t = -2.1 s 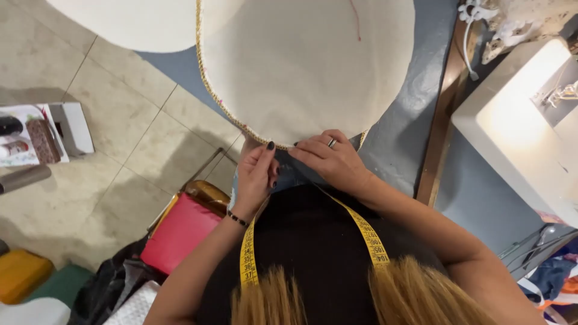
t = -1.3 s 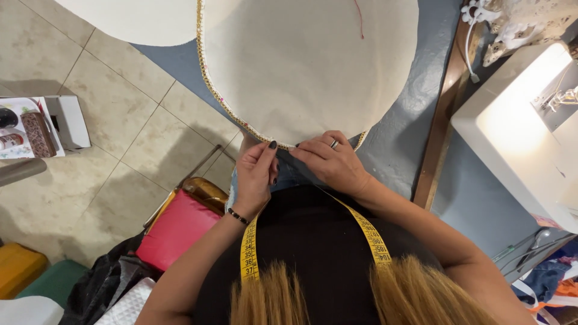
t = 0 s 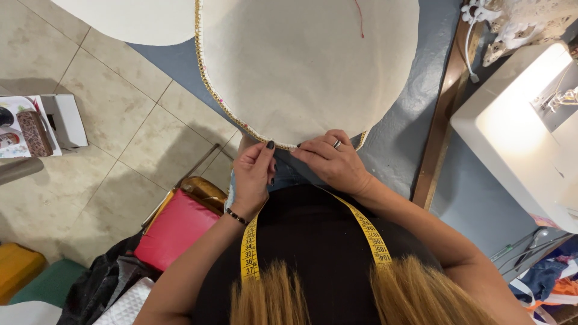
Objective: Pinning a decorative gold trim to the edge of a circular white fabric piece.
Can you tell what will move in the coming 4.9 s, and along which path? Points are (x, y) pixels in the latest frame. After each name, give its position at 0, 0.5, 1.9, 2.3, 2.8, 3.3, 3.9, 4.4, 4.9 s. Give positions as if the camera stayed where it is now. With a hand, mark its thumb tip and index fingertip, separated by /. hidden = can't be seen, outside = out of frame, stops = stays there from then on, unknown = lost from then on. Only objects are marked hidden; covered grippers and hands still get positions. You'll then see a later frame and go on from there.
white fabric circle: (307, 61) (306, 60) (309, 39) (307, 47) (306, 57) stops
right hand: (296, 152)/(295, 151) (298, 152)/(294, 150) outside (309, 119)/(304, 117) (296, 153)/(295, 148) (297, 154)/(294, 149) (297, 151)/(294, 147) stops

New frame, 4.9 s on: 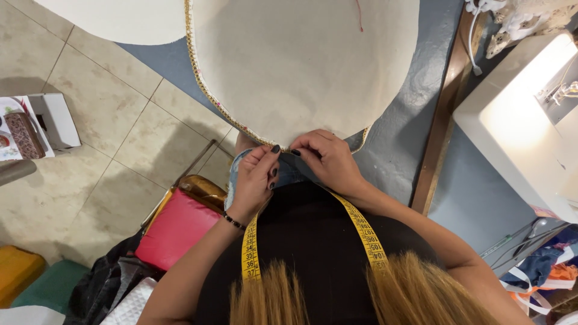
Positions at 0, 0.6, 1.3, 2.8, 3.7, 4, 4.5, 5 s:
white fabric circle: (303, 58) (287, 63) (287, 67) (291, 67) (291, 68) (292, 67) (292, 63) (288, 48)
gold braided trim: (244, 130) (219, 132) (229, 139) (232, 137) (234, 141) (236, 140) (237, 141) (244, 144)
left hand: (278, 147)/(279, 155) (236, 145)/(235, 151) (251, 151)/(254, 157) (248, 145)/(249, 146) (256, 153)/(259, 156) (266, 156)/(267, 159) stops
right hand: (298, 149)/(293, 147) (289, 173)/(287, 156) (294, 170)/(287, 167) (293, 170)/(300, 174) (306, 167)/(299, 165) (308, 165)/(300, 164) (309, 166)/(300, 163) outside

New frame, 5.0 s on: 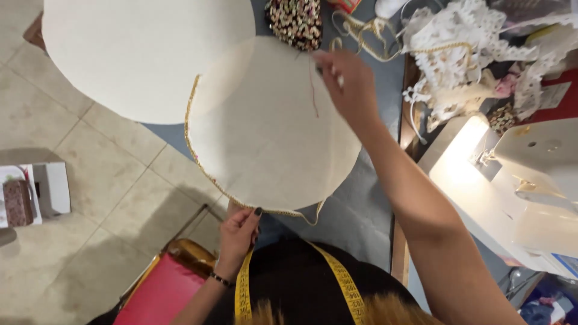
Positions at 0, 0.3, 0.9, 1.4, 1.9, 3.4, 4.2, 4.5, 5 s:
white fabric circle: (275, 125) (275, 125) (279, 126) (278, 129) (280, 136) (280, 138) (271, 139) stops
gold braided trim: (237, 201) (239, 203) (232, 197) (233, 198) (233, 199) (235, 200) (222, 194) (232, 202) (232, 202)
left hand: (258, 211)/(260, 217) (258, 211)/(261, 219) (258, 208)/(259, 213) (258, 209)/(258, 213) (260, 210)/(259, 214) (261, 211)/(260, 219) (239, 205)/(237, 214) (251, 213)/(254, 220) (256, 213)/(256, 214)
right hand: (325, 71)/(314, 61) (320, 23)/(316, 11) (289, 81)/(292, 82) (301, 99)/(300, 98) (275, 215)/(269, 208) (278, 211)/(271, 208) (274, 222)/(270, 210) (278, 225)/(270, 216) (284, 221)/(279, 218)

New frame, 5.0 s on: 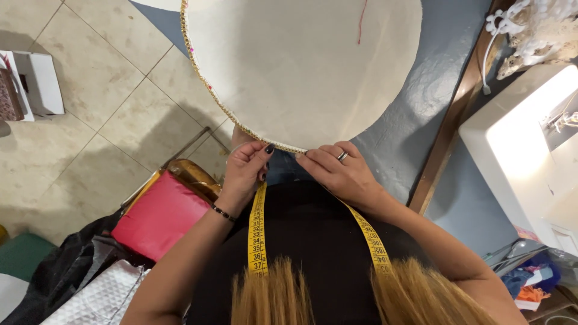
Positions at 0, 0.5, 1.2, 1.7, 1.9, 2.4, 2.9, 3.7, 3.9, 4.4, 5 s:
white fabric circle: (303, 61) (304, 65) (302, 68) (301, 41) (299, 46) (297, 49) (300, 48) (299, 52) (296, 58) (300, 66) (300, 68)
right hand: (306, 162)/(300, 158) (303, 166)/(295, 162) (303, 167)/(295, 163) (345, 97)/(339, 89) outside outside outside unknown

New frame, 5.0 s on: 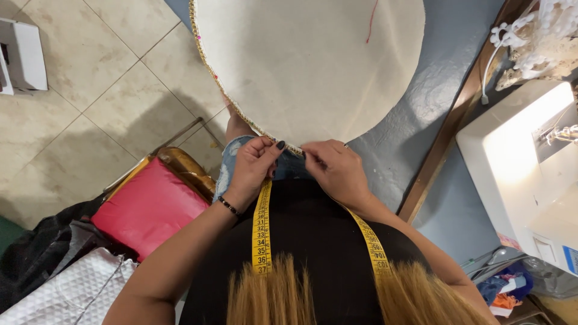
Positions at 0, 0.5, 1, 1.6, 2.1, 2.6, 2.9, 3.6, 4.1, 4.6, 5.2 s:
white fabric circle: (309, 60) (308, 60) (307, 60) (308, 62) (307, 62) (306, 63) (306, 64) (306, 63) (305, 52) (311, 43) (388, 90)
gold braided trim: (251, 125) (252, 126) (252, 127) (251, 127) (251, 125) (252, 125) (252, 126) (256, 125) (252, 135) (218, 112) (281, 92)
left hand: (281, 143)/(275, 150) (284, 142)/(279, 152) (281, 142)/(275, 149) (281, 143)/(275, 149) (280, 143)/(275, 149) (285, 148)/(278, 152) (282, 145)/(277, 154) (284, 147)/(279, 159) (277, 151)/(275, 155) (250, 123)/(238, 111) (320, 54)/(312, 1)
right hand: (310, 152)/(303, 148) (307, 151)/(305, 145) (311, 162)/(306, 159) (299, 157)/(294, 146) (298, 149)/(297, 147) (297, 148)/(295, 146) (299, 150)/(297, 146) (295, 150)/(295, 146) (388, 84)/(401, 63) (406, 35)/(416, 34) (414, 160)/(410, 160)

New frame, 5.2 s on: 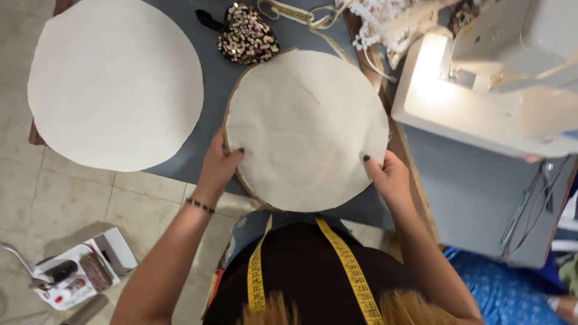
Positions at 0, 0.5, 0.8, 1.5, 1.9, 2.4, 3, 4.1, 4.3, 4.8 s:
white fabric circle: (307, 131) (298, 136) (297, 137) (284, 141) (283, 143) (279, 143) (286, 142) (286, 151) stops
gold braided trim: (242, 181) (223, 175) (224, 177) (221, 192) (230, 198) (253, 192) (224, 198) (226, 206) stops
left hand: (245, 146)/(227, 122) (219, 157)/(220, 151) (236, 195)/(234, 186) (214, 180)/(220, 178) (206, 172)/(211, 169) (210, 180)/(213, 178) (220, 192)/(224, 190) (220, 188)/(222, 185) stops
right hand: (367, 157)/(368, 157) (339, 190)/(342, 189) (339, 185)/(344, 185) (235, 219)/(239, 215) (297, 255)/(304, 253) (487, 201)/(483, 190) (220, 210)/(218, 183) (230, 225)/(230, 221) (233, 222)/(233, 223) (240, 227)/(237, 221)

